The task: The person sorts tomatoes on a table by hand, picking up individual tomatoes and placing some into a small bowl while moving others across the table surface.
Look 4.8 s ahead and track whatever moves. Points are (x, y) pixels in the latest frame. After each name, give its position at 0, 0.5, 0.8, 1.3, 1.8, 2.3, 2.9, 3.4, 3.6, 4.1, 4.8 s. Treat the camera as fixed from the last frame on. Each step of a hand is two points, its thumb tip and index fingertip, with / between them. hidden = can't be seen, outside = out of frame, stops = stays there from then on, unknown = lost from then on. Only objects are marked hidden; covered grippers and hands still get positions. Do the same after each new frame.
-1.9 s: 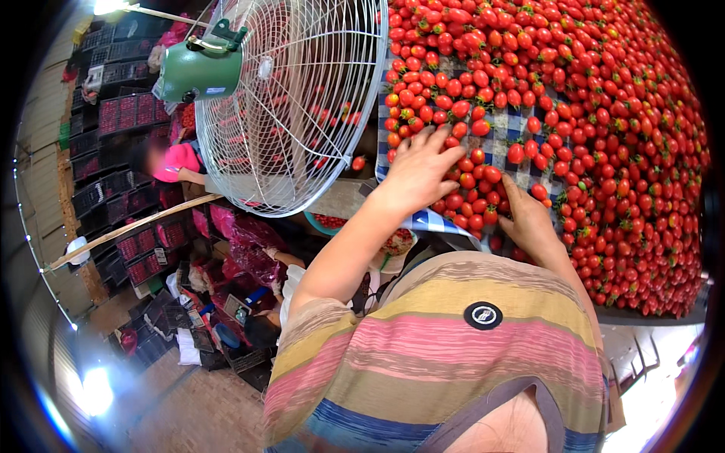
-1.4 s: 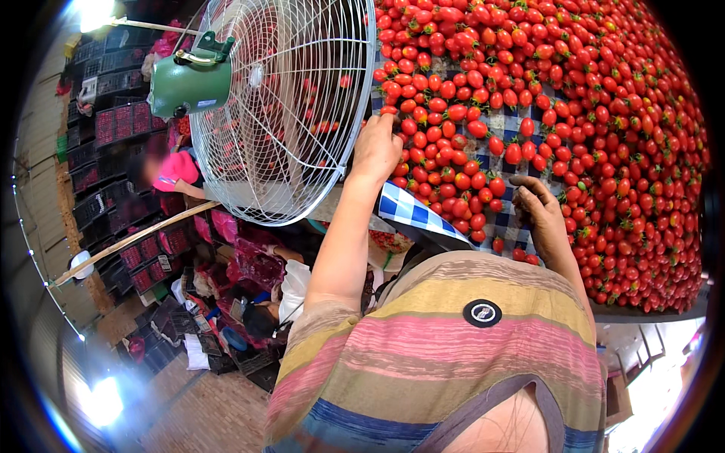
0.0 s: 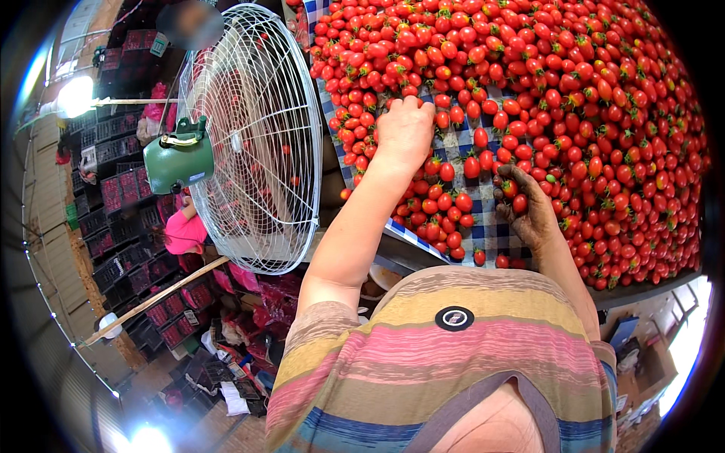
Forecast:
handful of red cherry tomatoes: (515, 197) (521, 192) (516, 190) (535, 194) (524, 197) (537, 195) (612, 316) hidden hidden hidden hidden
left hand: (429, 125)/(420, 113) (457, 121)/(458, 110) (502, 162)/(498, 128) (364, 22)/(342, 17) (467, 220)/(463, 177) (492, 149)/(480, 116) (469, 241)/(472, 223) (453, 181)/(452, 158) (444, 169)/(443, 146) outside (455, 157)/(451, 125)
right hand: (518, 169)/(501, 168) (526, 166)/(507, 159) (537, 161)/(512, 152) (554, 170)/(530, 167) (538, 167)/(517, 171) (556, 163)/(532, 165) (623, 315)/(619, 303) (659, 282)/(675, 274) (606, 197)/(621, 165) (447, 48)/(435, 24) (466, 116)/(458, 93)

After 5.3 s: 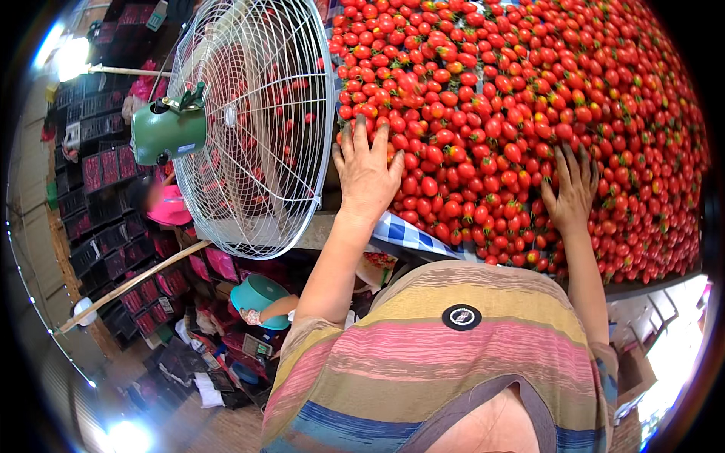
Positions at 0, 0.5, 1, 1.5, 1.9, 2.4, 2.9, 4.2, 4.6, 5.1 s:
left hand: (407, 155)/(391, 125) (426, 138)/(418, 106) (408, 197)/(398, 171) (400, 282)/(402, 272) (412, 286)/(421, 269) (413, 273)/(413, 264) (419, 273)/(423, 261) (471, 163)/(465, 144) (401, 126)/(390, 94) (408, 203)/(412, 173)
right hand: (545, 180)/(555, 146) (543, 157)/(551, 128) (497, 249)/(495, 237) (439, 311)/(434, 294) (438, 320)/(431, 306) (436, 326)/(438, 318) (440, 320)/(444, 311) (508, 169)/(490, 164) (572, 181)/(566, 165) (571, 202)/(566, 187)

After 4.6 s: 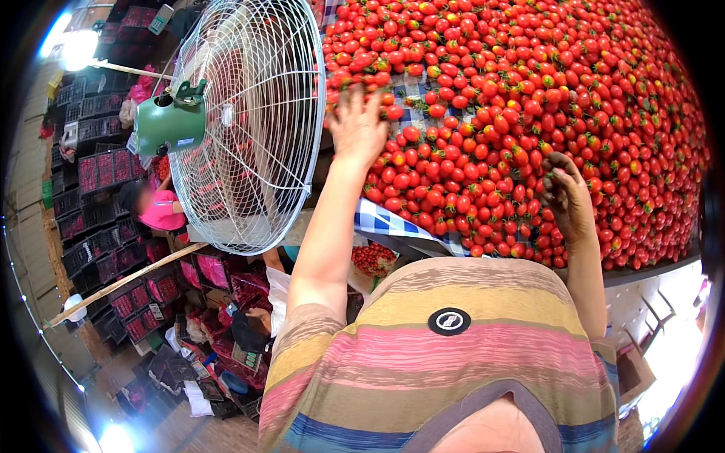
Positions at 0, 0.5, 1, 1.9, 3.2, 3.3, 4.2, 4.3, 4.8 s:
handful of red and green tomatoes: hidden hidden hidden hidden (540, 165) (539, 165) (552, 201) (546, 199) (633, 316)
left hand: (389, 123)/(379, 93) (395, 196)/(399, 166) (421, 218)/(425, 205) (366, 4)/(351, 1) (504, 79)/(495, 71) (504, 84)/(494, 76) (382, 137)/(359, 113) (418, 165)/(402, 128) (426, 128)/(417, 108)
right hand: (553, 169)/(547, 155) (555, 190)/(550, 178) (554, 169)/(551, 146) (503, 78)/(501, 52) (551, 141)/(535, 136) (551, 143)/(534, 138) (568, 178)/(552, 168) (562, 178)/(545, 168) (637, 313)/(638, 297)

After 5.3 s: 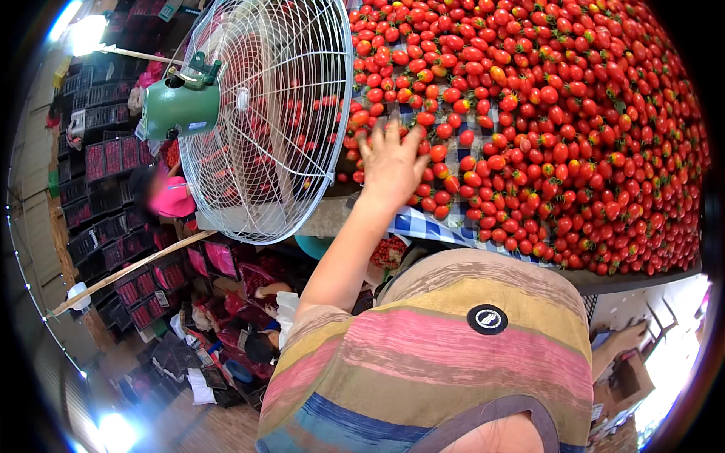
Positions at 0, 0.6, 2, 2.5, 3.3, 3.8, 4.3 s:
handful of red and orange tomatoes: hidden hidden (518, 158) (496, 162) (517, 162) (521, 161) (539, 122)
left hand: (432, 160)/(426, 130) (417, 121)/(413, 107) (403, 23)/(383, 9) (472, 112)/(468, 83) outside (458, 5)/outside outside
right hand: (644, 318)/(645, 317) (530, 169)/(529, 156) (522, 126)/(504, 128) (514, 128)/(488, 131) (529, 138)/(509, 141) (536, 132)/(519, 137) (557, 100)/(532, 89)

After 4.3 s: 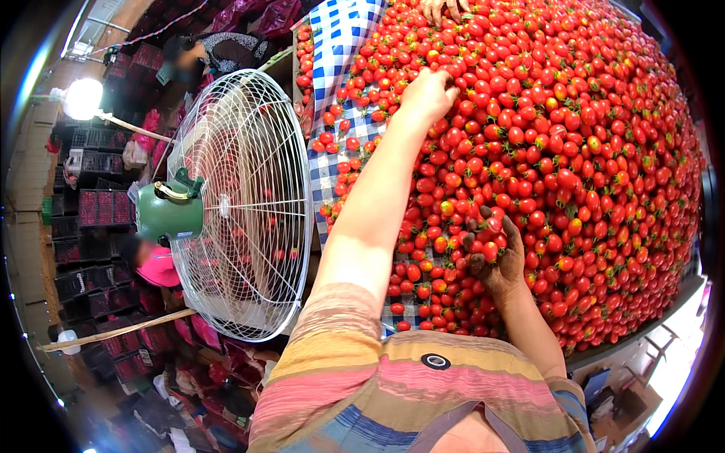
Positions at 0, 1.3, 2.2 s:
handful of red and orange tomatoes: (487, 241) (526, 277) (587, 367)
left hand: (460, 92)/(449, 81) (563, 161)/(558, 145) (395, 268)/(389, 236)
right hand: (507, 217)/(483, 209) (547, 261)/(527, 243) (603, 365)/(602, 341)

